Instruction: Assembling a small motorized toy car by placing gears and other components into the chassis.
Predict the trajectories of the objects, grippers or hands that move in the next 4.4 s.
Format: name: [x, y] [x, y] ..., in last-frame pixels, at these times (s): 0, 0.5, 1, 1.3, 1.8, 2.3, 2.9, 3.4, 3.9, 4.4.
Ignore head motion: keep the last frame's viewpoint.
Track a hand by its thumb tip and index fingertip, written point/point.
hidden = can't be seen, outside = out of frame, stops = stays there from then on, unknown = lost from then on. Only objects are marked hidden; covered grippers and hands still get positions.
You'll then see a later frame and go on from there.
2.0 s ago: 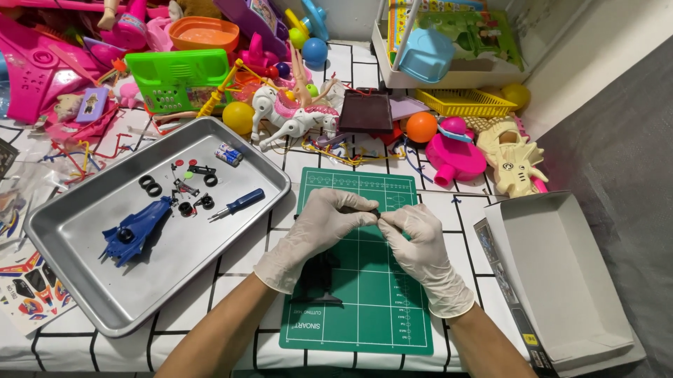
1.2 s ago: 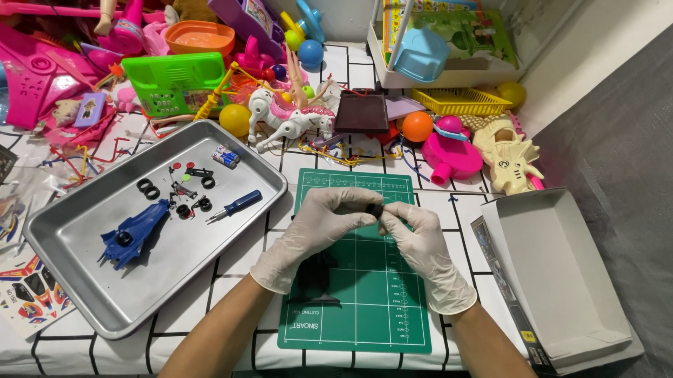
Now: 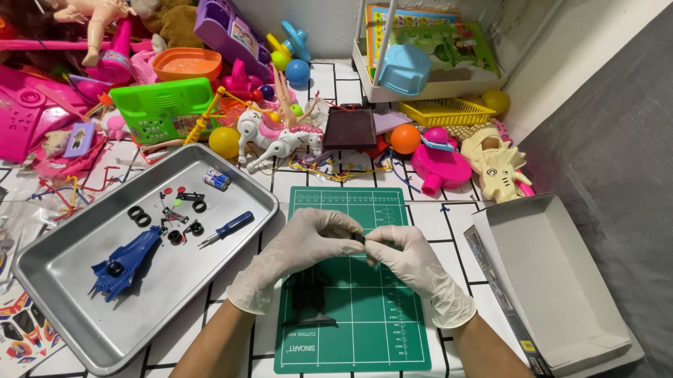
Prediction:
black wheel with metal axle: [359, 238] [353, 242] [357, 235] [358, 239] [360, 237] [360, 233] [358, 234] [360, 234] [352, 218] [357, 229]
left hand: [364, 254]/[362, 233] [359, 254]/[359, 233] [359, 243]/[360, 222] [359, 244]/[360, 227] [361, 244]/[363, 227] [363, 240]/[362, 220] [360, 243]/[368, 219] [357, 240]/[366, 222] [353, 225]/[360, 206] [355, 234]/[363, 217]
right hand: [362, 244]/[358, 253] [357, 246]/[353, 254] [359, 239]/[356, 248] [360, 241]/[356, 254] [359, 242]/[357, 254] [360, 236]/[357, 243] [361, 237]/[356, 241] [362, 238]/[357, 242] [366, 232]/[358, 230] [363, 237]/[355, 239]

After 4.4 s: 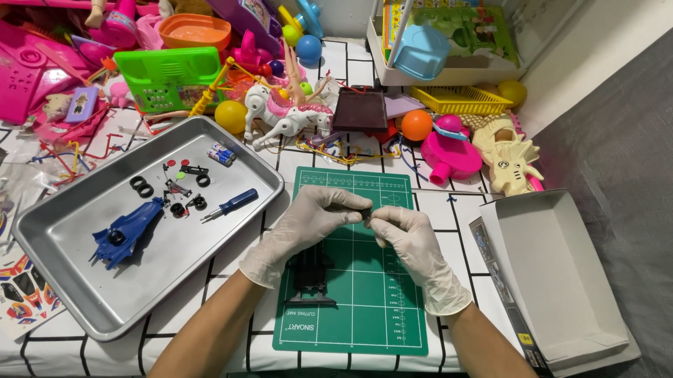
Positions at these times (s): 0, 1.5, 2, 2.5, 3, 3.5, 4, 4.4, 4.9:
black wheel with metal axle: [366, 213] [369, 213] [370, 210] [370, 208] [370, 210] [371, 214] [374, 220] [371, 226] [370, 226]
left hand: [364, 218]/[373, 201] [360, 211]/[376, 197] [365, 209]/[376, 196] [363, 210]/[374, 197] [364, 211]/[373, 201] [363, 210]/[371, 191] [337, 178]/[350, 166] [260, 148]/[269, 130] [251, 199]/[265, 182]
right hand: [371, 223]/[363, 224] [365, 222]/[361, 225] [368, 218]/[365, 217] [367, 218]/[374, 198] [366, 216]/[367, 199] [369, 215]/[370, 196] [372, 219]/[364, 210] [372, 224]/[360, 218] [371, 228]/[358, 217]

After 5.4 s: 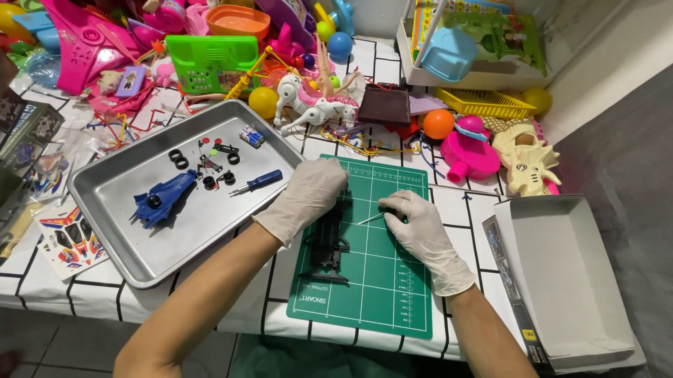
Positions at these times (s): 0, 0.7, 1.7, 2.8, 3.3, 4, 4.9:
black wheel with metal axle: [390, 212] [389, 212] [381, 203] [357, 183] stops
left hand: [335, 185]/[338, 180] [340, 194]/[343, 189] [220, 188]/[218, 182] [309, 191]/[309, 186] [201, 165]/[204, 151] [196, 152]/[205, 144] [197, 174]/[200, 170]

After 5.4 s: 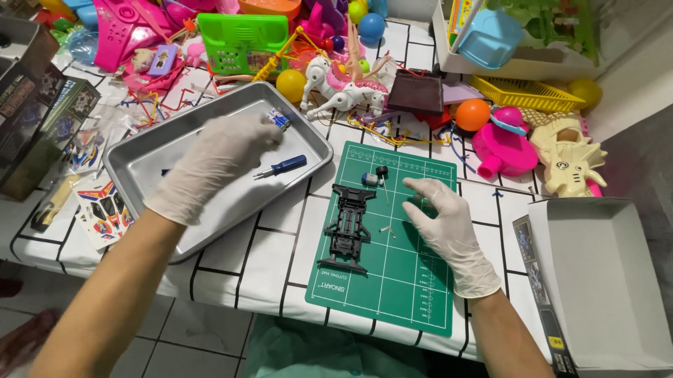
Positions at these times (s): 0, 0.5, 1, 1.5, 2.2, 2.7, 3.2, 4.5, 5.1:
black toy car chassis: [347, 229] [347, 229] [347, 229] [347, 229] [347, 229] [347, 229] [350, 219] [356, 231] [361, 234]
left hand: [274, 150]/[276, 147] [397, 221]/[401, 217] [395, 224]/[405, 217] [380, 223]/[398, 207] [378, 229]/[397, 197] [364, 195]/[373, 178] [336, 197]/[354, 182] [349, 213]/[354, 200] [354, 208]/[355, 196]
right hand: [405, 205]/[402, 182] [385, 236]/[394, 208] [391, 231]/[389, 217] [398, 230]/[390, 222] [388, 222]/[385, 215] [406, 208]/[396, 200] [407, 208]/[397, 201] [366, 208]/[359, 211] [378, 207]/[368, 208]

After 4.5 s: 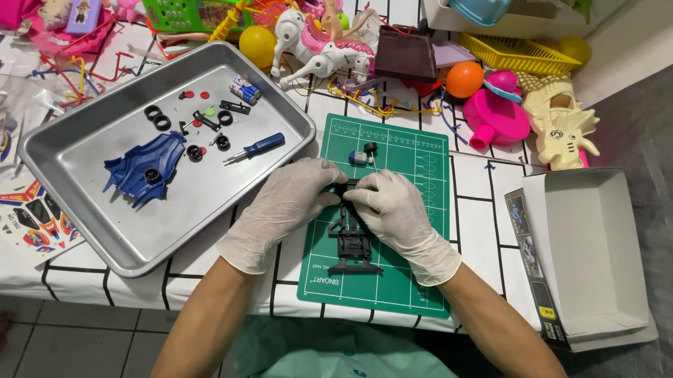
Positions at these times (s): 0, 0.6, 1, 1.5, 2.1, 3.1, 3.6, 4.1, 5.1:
left hand: [339, 200]/[344, 185] [344, 194]/[345, 180] [348, 195]/[346, 179] [347, 185]/[347, 175] [360, 190]/[364, 180] [387, 218]/[395, 210] [390, 220]/[402, 208] [392, 217]/[395, 210] [385, 207]/[388, 201]
right hand: [357, 193]/[350, 198] [371, 191]/[361, 193] [399, 184]/[387, 181] [395, 215]/[388, 205] [395, 213]/[384, 205] [380, 213]/[383, 195] [380, 215]/[385, 198] [387, 214]/[385, 190] [386, 203]/[385, 204]

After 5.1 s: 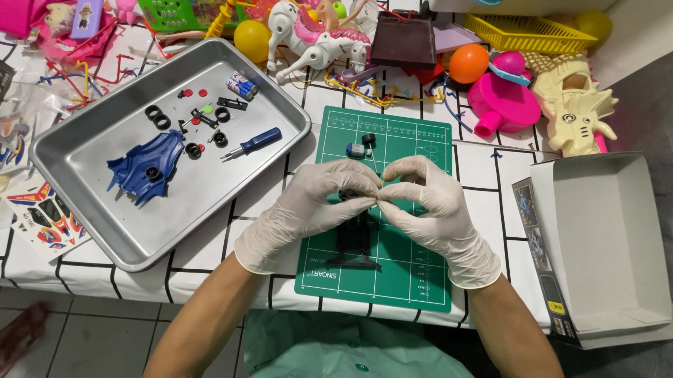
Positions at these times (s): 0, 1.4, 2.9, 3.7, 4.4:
small copper contact clip: [377, 197] [345, 230] hidden hidden hidden
left hand: [376, 199]/[379, 194] [339, 182]/[342, 170] [338, 186]/[339, 177] stops
right hand: [379, 195]/[376, 197] [350, 232]/[354, 233] [351, 235]/[355, 235] [352, 236]/[354, 234] [347, 234]/[338, 221]

